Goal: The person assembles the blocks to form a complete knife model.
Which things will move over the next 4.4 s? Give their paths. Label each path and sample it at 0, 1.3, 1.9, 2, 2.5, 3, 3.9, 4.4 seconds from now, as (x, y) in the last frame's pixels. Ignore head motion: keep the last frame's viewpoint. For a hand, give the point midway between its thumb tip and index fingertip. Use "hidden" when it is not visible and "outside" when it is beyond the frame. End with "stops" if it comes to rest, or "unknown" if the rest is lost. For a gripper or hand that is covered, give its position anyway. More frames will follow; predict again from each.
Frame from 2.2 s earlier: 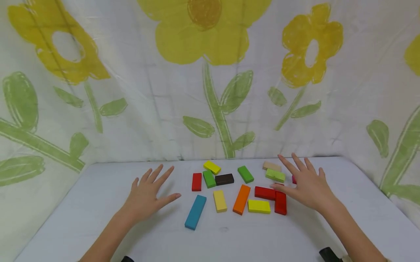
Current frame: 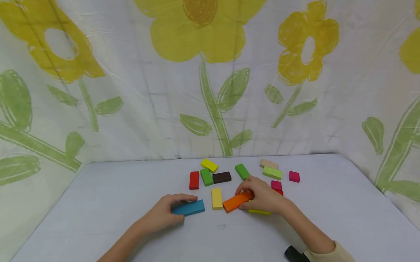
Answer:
long blue block: (188, 209) (193, 204) stops
long orange block: (238, 201) (228, 198) (225, 202) stops
pale yellow block: (217, 199) (212, 189) (212, 189) (212, 189) (212, 185) stops
right hand: (235, 203) (226, 200) (223, 203) (223, 203) (222, 200) (222, 200) (223, 199) (244, 186)

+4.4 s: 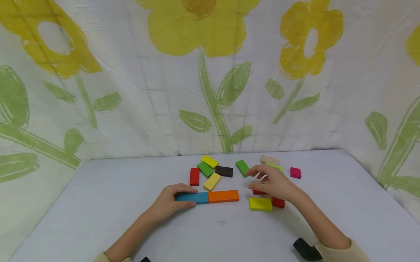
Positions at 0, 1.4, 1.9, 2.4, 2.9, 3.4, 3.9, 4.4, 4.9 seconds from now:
bright yellow block: (261, 204) (258, 198) (254, 193) (249, 195) stops
red block: (260, 191) (259, 185) (255, 179) stops
right hand: (245, 183) (252, 200) (248, 195) (243, 196) (242, 196) (241, 196) (244, 192) (261, 185) (272, 195)

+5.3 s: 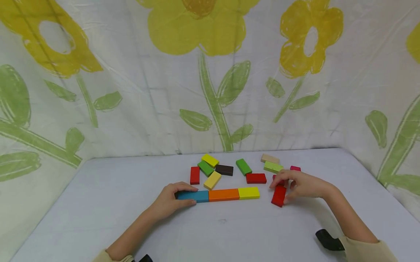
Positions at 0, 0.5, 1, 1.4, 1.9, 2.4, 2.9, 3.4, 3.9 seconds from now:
red block: (279, 195) (275, 194) (271, 192) stops
right hand: (274, 195) (272, 194) (268, 192) (265, 192) (265, 192) (264, 192) (264, 193) (265, 193) (263, 185)

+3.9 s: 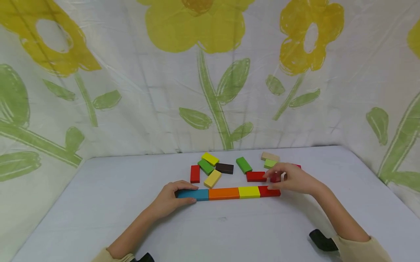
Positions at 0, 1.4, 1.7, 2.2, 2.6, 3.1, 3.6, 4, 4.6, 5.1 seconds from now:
bright yellow block: (211, 159) (211, 159) (211, 159) (210, 159) (209, 158) (209, 157) (212, 155) (218, 158) (226, 164) (241, 171)
right hand: (263, 183) (222, 159) (213, 154) (208, 155) (206, 157) (206, 156) (209, 154) (214, 158) (223, 164) (236, 171)

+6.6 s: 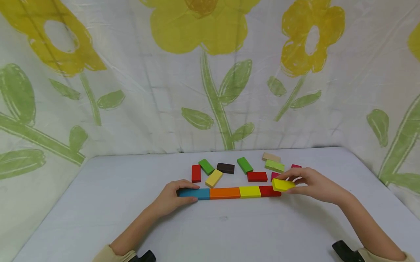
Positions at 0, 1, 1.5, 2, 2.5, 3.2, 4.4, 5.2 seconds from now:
right hand: (279, 186) (285, 187) (285, 190) (284, 191) (284, 191) (285, 189) (257, 167) (216, 161)

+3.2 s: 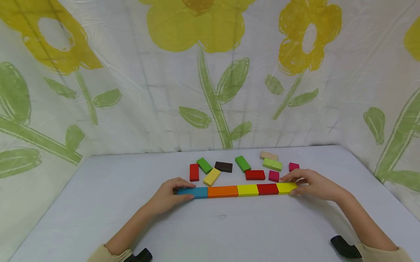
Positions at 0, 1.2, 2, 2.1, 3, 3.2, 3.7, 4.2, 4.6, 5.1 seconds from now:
red block: (194, 172) (194, 172) (194, 172) (194, 172) (194, 172) (194, 172) (194, 172) (194, 171) (195, 167) (200, 165)
right hand: (282, 187) (255, 165) (214, 159) (210, 159) (193, 171) (191, 172) (190, 173) (190, 172) (191, 167) (196, 165)

